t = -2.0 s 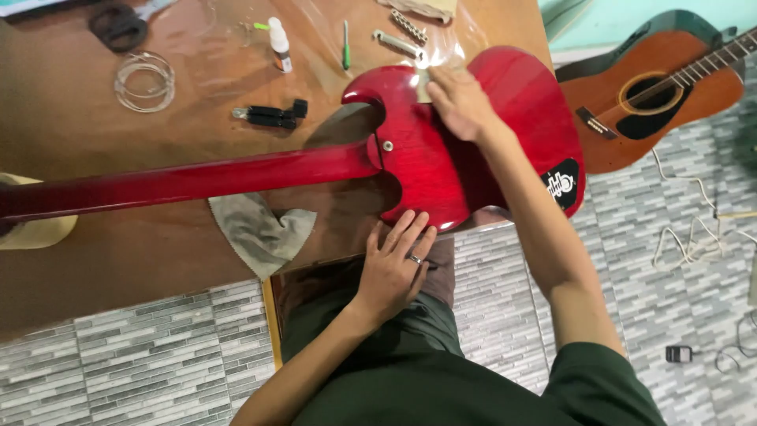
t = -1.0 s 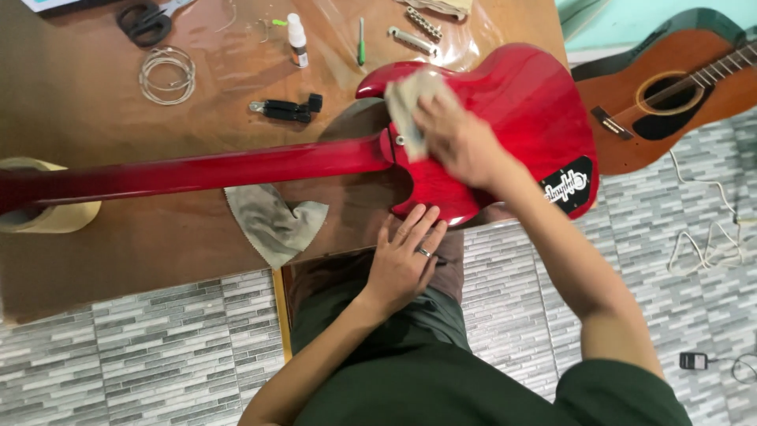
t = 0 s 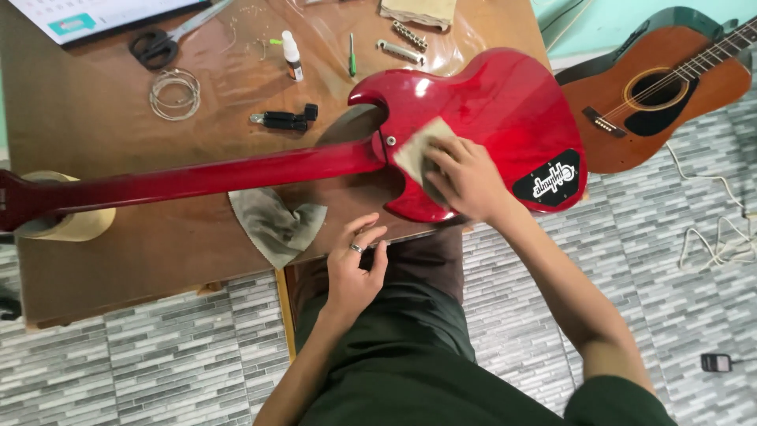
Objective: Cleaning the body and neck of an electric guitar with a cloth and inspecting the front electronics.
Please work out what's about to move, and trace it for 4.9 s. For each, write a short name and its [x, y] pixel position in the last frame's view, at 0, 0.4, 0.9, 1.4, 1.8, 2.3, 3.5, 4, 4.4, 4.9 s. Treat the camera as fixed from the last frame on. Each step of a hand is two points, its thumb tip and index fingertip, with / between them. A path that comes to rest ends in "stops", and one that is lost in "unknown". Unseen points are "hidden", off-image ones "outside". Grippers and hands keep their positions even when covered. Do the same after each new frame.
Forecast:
small beige polishing cloth: [425, 151] [411, 131] [418, 86] [418, 81] [446, 90] [515, 137] [409, 152] [440, 119] [418, 138] [418, 152]
left hand: [383, 242]/[385, 228] [367, 243]/[371, 232] [373, 246]/[378, 237] [371, 247]/[373, 238] [378, 246]/[382, 236] [378, 244]/[383, 235] [375, 247]/[378, 240] [371, 248]/[376, 243] [372, 246]/[375, 238] [427, 180]/[417, 160]
right hand: [425, 178]/[423, 154] [410, 174]/[398, 138] [419, 99]/[419, 101] [426, 87]/[430, 82] [434, 113]/[433, 84] [484, 160]/[495, 150] [397, 198]/[397, 156] [409, 158]/[427, 112] [385, 196]/[409, 138] [436, 176]/[435, 149]

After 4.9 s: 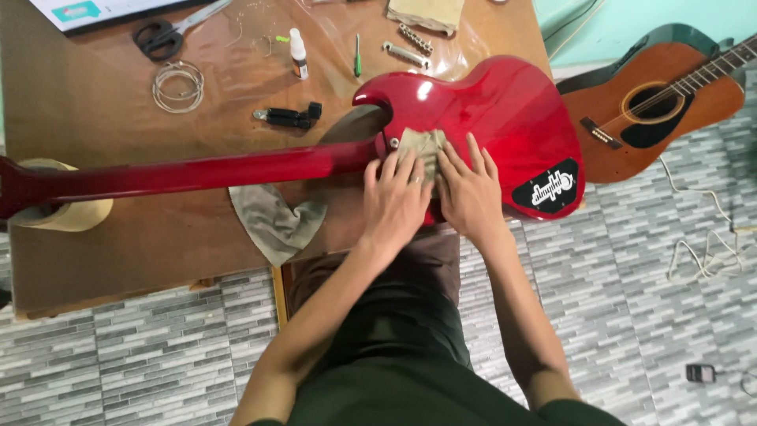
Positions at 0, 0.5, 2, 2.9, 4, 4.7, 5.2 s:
small beige polishing cloth: [422, 153] [408, 166] [380, 154] [373, 153] [378, 136] [369, 142] [384, 139]
left hand: [430, 182]/[421, 160] [434, 196]/[406, 158] [447, 202]/[392, 133] [433, 233]/[406, 140] [369, 167]/[371, 148] [356, 170]/[357, 160] [382, 176]/[386, 149]
right hand: [438, 178]/[439, 151] [456, 185]/[456, 160] [455, 198]/[459, 178] [447, 199]/[450, 181] [386, 166]/[381, 148] [373, 157]/[380, 133] [406, 170]/[409, 147]

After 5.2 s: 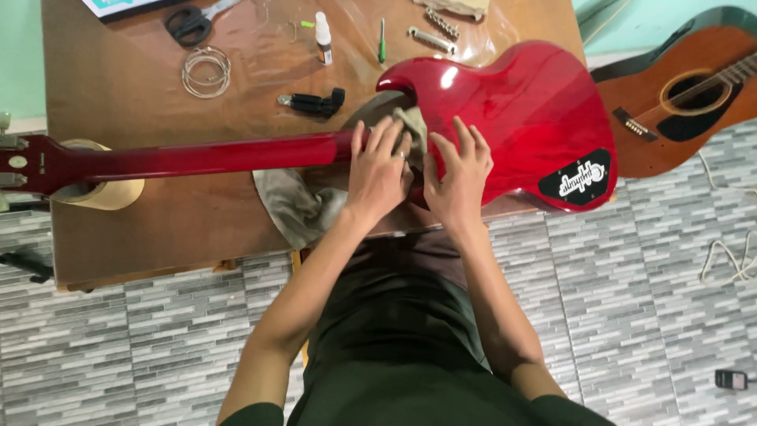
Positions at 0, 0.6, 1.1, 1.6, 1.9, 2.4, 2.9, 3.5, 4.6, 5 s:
small beige polishing cloth: [407, 128] [397, 125] [401, 124] [398, 129] [462, 164] [487, 99] [426, 144] [427, 176] [569, 148] [497, 57]
left hand: [404, 166]/[409, 138] [420, 156]/[406, 121] [380, 163]/[392, 129] [373, 168]/[382, 140] [369, 175]/[379, 153] [360, 188]/[370, 170] [357, 199]/[369, 181] [352, 203]/[364, 187] [354, 206]/[367, 194] [345, 213]/[359, 202]
right hand: [429, 159]/[433, 136] [434, 161]/[439, 144] [413, 141]/[412, 136] [412, 149]/[408, 147] [489, 176]/[486, 172] [473, 130]/[492, 103] [430, 188]/[417, 153] [404, 225]/[425, 183] [519, 161]/[560, 145] [479, 76]/[473, 60]

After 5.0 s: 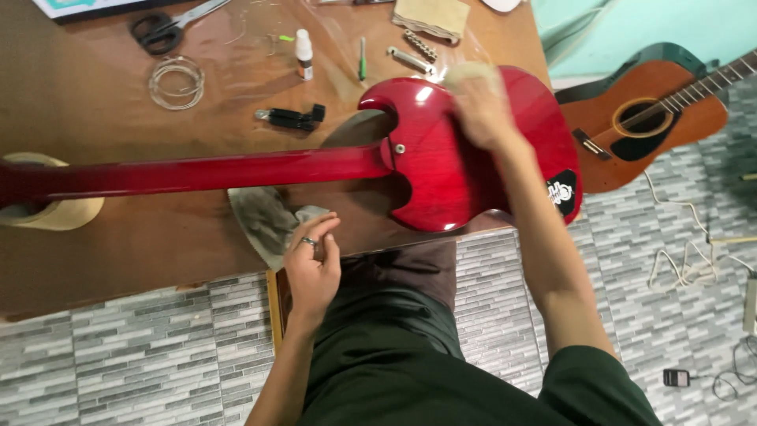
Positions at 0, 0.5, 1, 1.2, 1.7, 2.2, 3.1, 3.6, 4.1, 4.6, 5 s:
small beige polishing cloth: [472, 80] [417, 121] [357, 161] [353, 158] [334, 164] [112, 176] outside outside outside outside outside
left hand: [326, 235]/[340, 223] [342, 218]/[347, 203] [348, 161]/[339, 144] [336, 185]/[340, 145] [403, 153]/[393, 151] [226, 169]/[195, 162] [78, 154]/outside [82, 154]/outside outside outside outside
right hand: [455, 98]/[449, 82] [428, 139]/[415, 131] [386, 166]/[376, 154] [378, 176]/[374, 169] [416, 187]/[412, 180] [412, 211]/[407, 204] [362, 257]/[357, 253] [345, 275]/[341, 273] [347, 278]/[343, 276] [342, 281]/[339, 278] [337, 287]/[334, 285]

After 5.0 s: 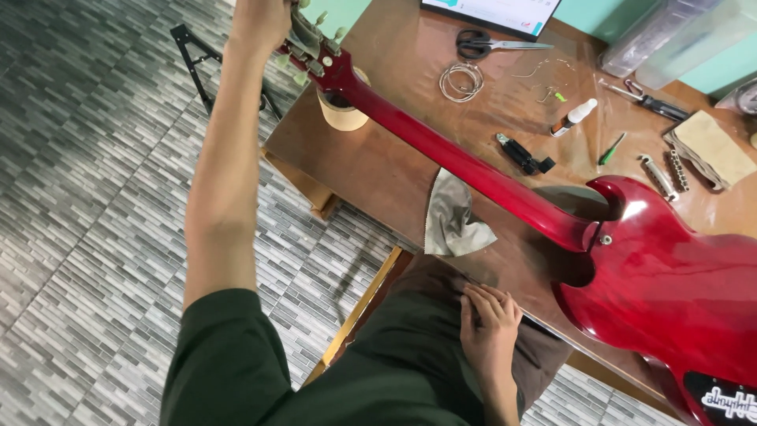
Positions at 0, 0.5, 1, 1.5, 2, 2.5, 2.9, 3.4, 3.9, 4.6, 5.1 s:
small beige polishing cloth: [300, 28] [285, 12] [281, 10] [277, 14] [274, 17] [274, 17] [245, 29] [260, 33] outside [321, 55] [339, 61]
left hand: [283, 13]/[285, 9] [278, 3]/[266, 23] [313, 17]/outside [285, 8]/[282, 15] [281, 35]/outside [218, 9]/[261, 11] [207, 10]/[245, 25] [210, 9]/[258, 13] [212, 8]/[256, 8] [255, 24]/[263, 11] [257, 25]/[262, 11]
right hand: [465, 298]/[463, 294] [463, 299]/[461, 293] [458, 298]/[456, 293] [458, 269]/[456, 260] [282, 28]/outside [289, 9]/[282, 24] [263, 34]/[257, 36] [269, 31]/[252, 41] outside [342, 76]/[325, 70] [349, 81]/[340, 72]

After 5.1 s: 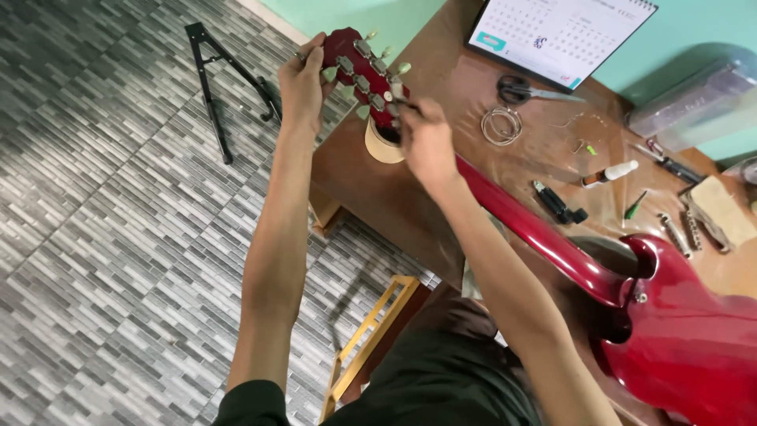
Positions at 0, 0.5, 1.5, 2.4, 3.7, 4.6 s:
small beige polishing cloth: [399, 97] [412, 78] [474, 186] [564, 239] [686, 291] [691, 333]
right hand: [406, 119]/[398, 108] [418, 92]/[412, 80] [474, 197]/[476, 194] [569, 261]/[567, 253] [681, 304]/[674, 301] [701, 347]/[712, 343]

